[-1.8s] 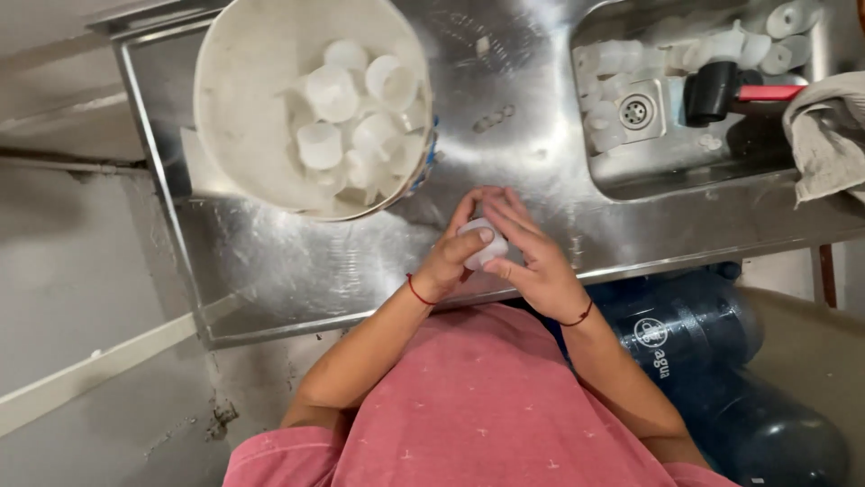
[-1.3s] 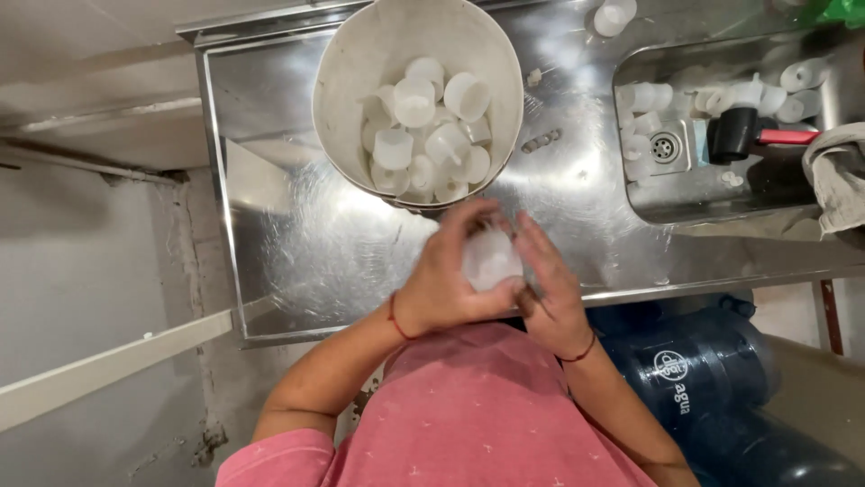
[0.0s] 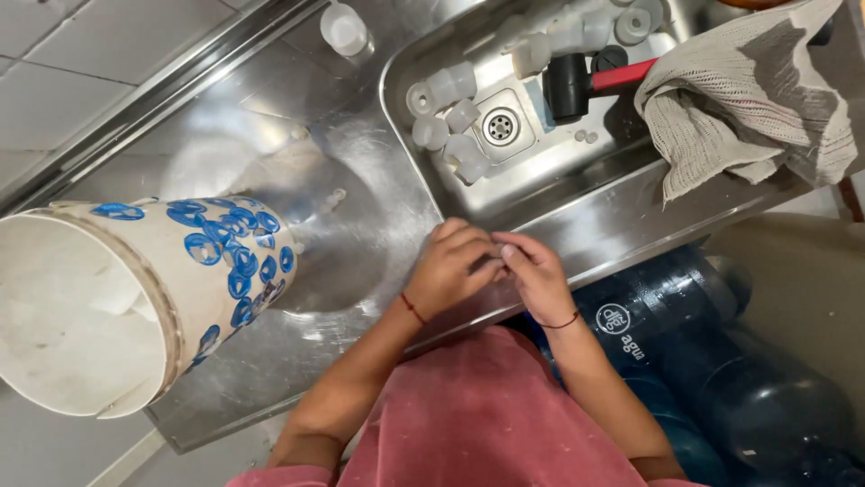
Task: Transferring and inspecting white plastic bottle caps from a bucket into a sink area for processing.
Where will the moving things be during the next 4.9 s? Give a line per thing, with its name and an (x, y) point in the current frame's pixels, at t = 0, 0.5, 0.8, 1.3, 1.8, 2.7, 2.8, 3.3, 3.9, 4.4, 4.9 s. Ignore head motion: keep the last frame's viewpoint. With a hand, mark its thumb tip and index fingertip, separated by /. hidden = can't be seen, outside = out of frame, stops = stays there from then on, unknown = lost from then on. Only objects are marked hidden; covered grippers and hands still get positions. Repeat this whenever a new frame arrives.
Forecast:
white plastic bottle cap: (461, 152) (465, 140) (481, 196) (344, 328) (237, 419) outside hidden hidden hidden hidden hidden
white plastic bottle cap: (473, 168) (473, 168) (473, 168) (473, 168) (473, 168) (473, 168) (473, 168) (473, 168) (492, 130) (462, 191) (365, 288)
small translucent cap plug: (497, 252) (592, 253) (566, 255) (389, 331) hidden hidden hidden hidden hidden hidden hidden
small translucent cap plug: hidden hidden hidden hidden hidden hidden hidden (343, 193) (446, 217) (544, 240) (364, 309)
left hand: (499, 263)/(496, 255) (473, 165)/(472, 163) (486, 195)/(481, 172) (337, 296)/(349, 297) (284, 352)/(287, 358) (11, 476)/outside outside (351, 204)/(347, 190) (495, 171)/(496, 141) (444, 174)/(467, 185) (337, 285)/(355, 281)
right hand: (504, 250)/(497, 233) (597, 253)/(593, 240) (574, 255)/(570, 240) (394, 334)/(397, 320) (269, 408)/(281, 371) (346, 389)/(346, 362) (388, 374)/(386, 353) (479, 305)/(475, 290) (601, 231)/(575, 234) (546, 244)/(549, 228) (368, 314)/(371, 302)

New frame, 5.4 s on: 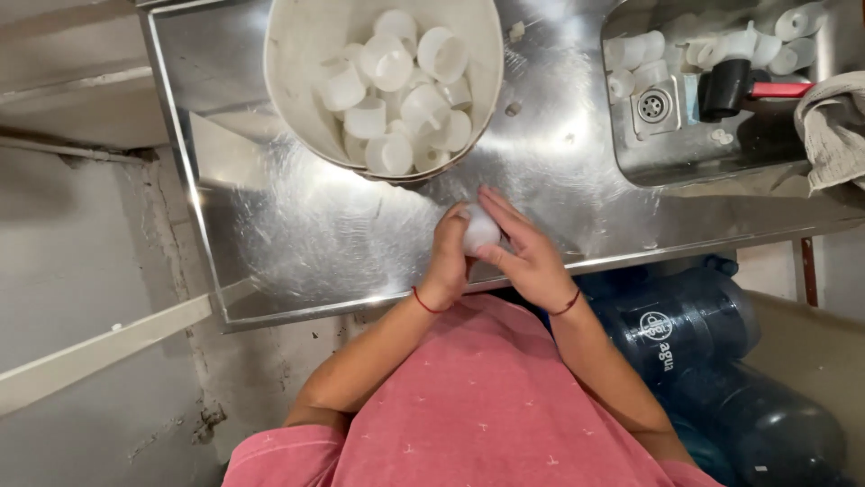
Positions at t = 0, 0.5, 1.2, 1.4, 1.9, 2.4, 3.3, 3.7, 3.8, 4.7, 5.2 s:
white plastic bottle cap: (480, 230) (485, 244) (386, 106) stops
white plastic bottle cap: (619, 85) (619, 85) (619, 85) (619, 85) (619, 85) (595, 86) (538, 216) (479, 234) (472, 244) (363, 25) (363, 25)
small translucent cap plug: hidden hidden hidden hidden (652, 168) (751, 205) hidden hidden hidden hidden hidden
left hand: (475, 215)/(491, 218) (484, 270)/(458, 235) (537, 151)/(534, 125) (518, 69)/(508, 43) (653, 161)/(655, 146) (591, 114)/(587, 111) (528, 195)/(532, 224) (461, 210)/(482, 233) (473, 235)/(472, 230) (487, 142)/(481, 129) (694, 198)/(699, 187)
right hand: (478, 244)/(482, 197) (497, 256)/(512, 215) (597, 234)/(595, 222) (636, 223)/(632, 212) (669, 172)/(651, 163) (752, 202)/(738, 188) (544, 220)/(548, 175) (483, 230)/(468, 206) (482, 239)/(473, 209) (639, 233)/(636, 222) (665, 194)/(648, 186)

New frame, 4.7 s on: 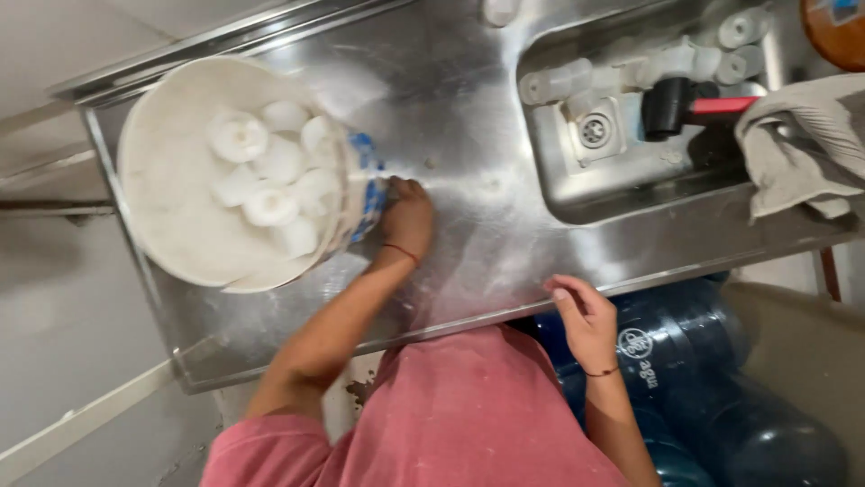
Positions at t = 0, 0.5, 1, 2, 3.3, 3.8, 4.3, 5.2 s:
white plastic bottle cap: (582, 104) (582, 104) (542, 154) (438, 281) (379, 313) (368, 335) (345, 342) hidden
small translucent cap plug: hidden hidden (682, 282) hidden hidden hidden (365, 369) (517, 301)
left hand: (411, 199)/(404, 187) (606, 252)/(608, 241) (580, 115)/(595, 102) (432, 267)/(444, 287) (362, 327)/(374, 338) (350, 355)/(369, 361) (338, 362)/(362, 359) (422, 279)/(407, 259)
right hand: (556, 289)/(553, 276) (587, 242)/(573, 232) (692, 273)/(672, 275) (419, 311)/(422, 261) (333, 370)/(362, 300) (331, 388)/(348, 318) (354, 397)/(362, 349) (514, 299)/(511, 288)

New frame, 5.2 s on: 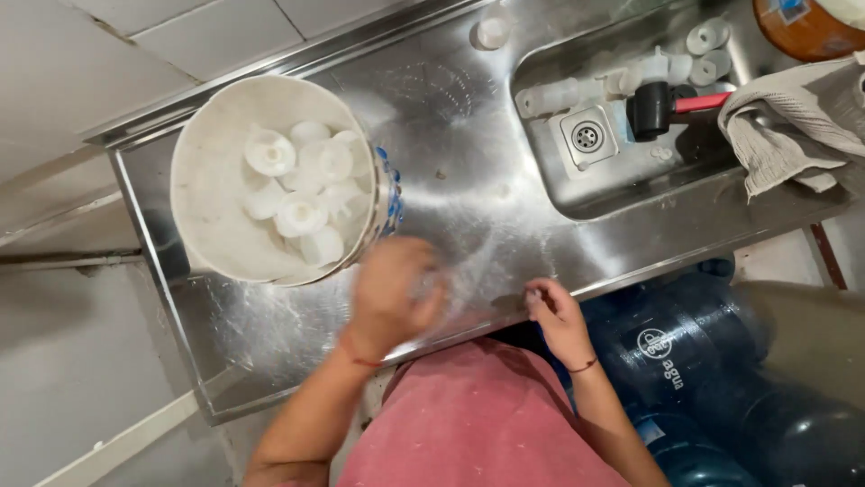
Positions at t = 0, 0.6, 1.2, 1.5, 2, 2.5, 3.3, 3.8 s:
small translucent cap plug: (535, 296) (592, 232) (661, 176) (701, 145) hidden hidden hidden outside
left hand: (448, 266)/(433, 247) (617, 243)/(616, 201) (580, 207)/(565, 196) (578, 205)/(567, 201) (569, 205)/(555, 212) (561, 208)/(546, 215) stops
right hand: (532, 295)/(528, 285) (587, 215)/(576, 215) (652, 143)/(656, 135) (694, 153)/(699, 136) (814, 298)/(817, 297) outside (737, 267)/(746, 267) outside

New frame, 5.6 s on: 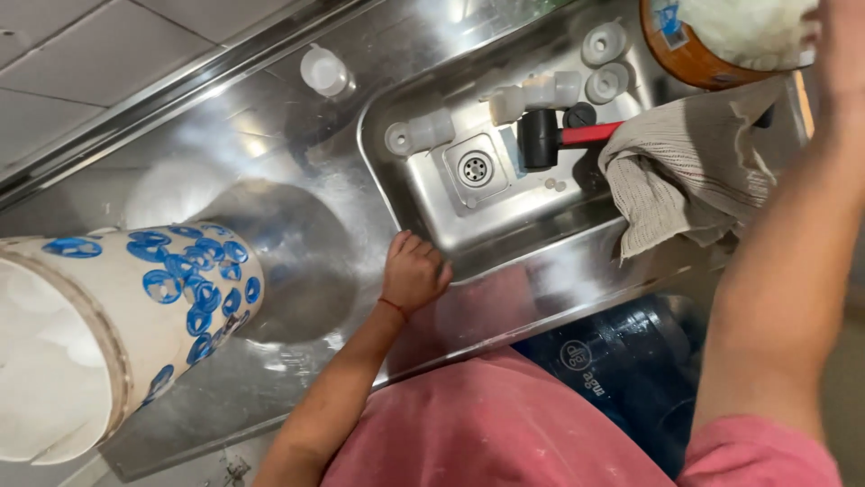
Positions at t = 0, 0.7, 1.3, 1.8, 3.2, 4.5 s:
white plastic bottle cap: (439, 126) (440, 189) (257, 419) (194, 479) hidden hidden
white plastic bottle cap: (420, 133) (420, 133) (420, 133) (420, 133) (408, 138) (260, 400)
left hand: (450, 260)/(435, 261) (437, 211)/(439, 158) (255, 397)/(269, 360) (203, 458)/(215, 408) (426, 173)/(432, 150) (264, 361)/(296, 336)

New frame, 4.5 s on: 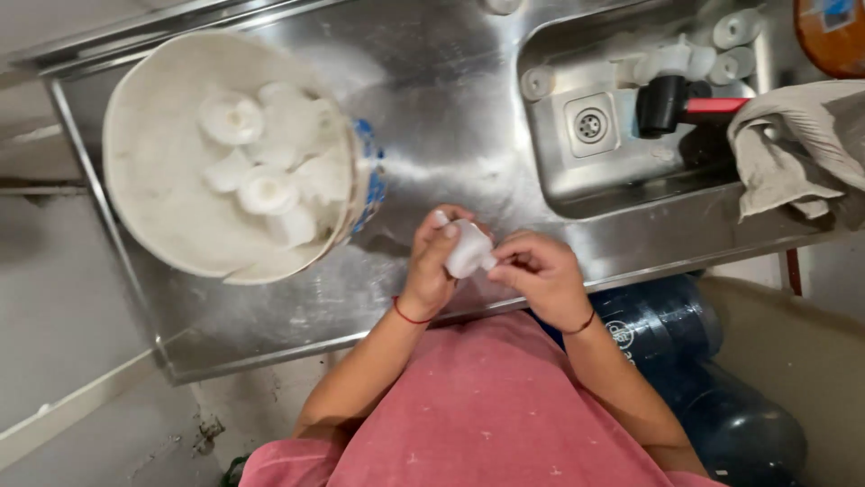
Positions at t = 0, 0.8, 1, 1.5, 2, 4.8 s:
white bucket with blue pattern: (238, 158) (238, 158) (238, 158) (238, 158) (239, 216) (404, 62)
white plastic bottle cap: (466, 249) (282, 375) (240, 400) (167, 294) hidden hidden
left hand: (450, 225)/(468, 214) (319, 320)/(341, 291) (285, 320)/(317, 315) (217, 330)/(65, 284) (255, 319)/(244, 329) (393, 288)/(374, 280)
right hand: (489, 274)/(496, 258) (322, 357)/(314, 322) (307, 384)/(313, 321) (429, 353)/(426, 332) (528, 284)/(520, 272) outside

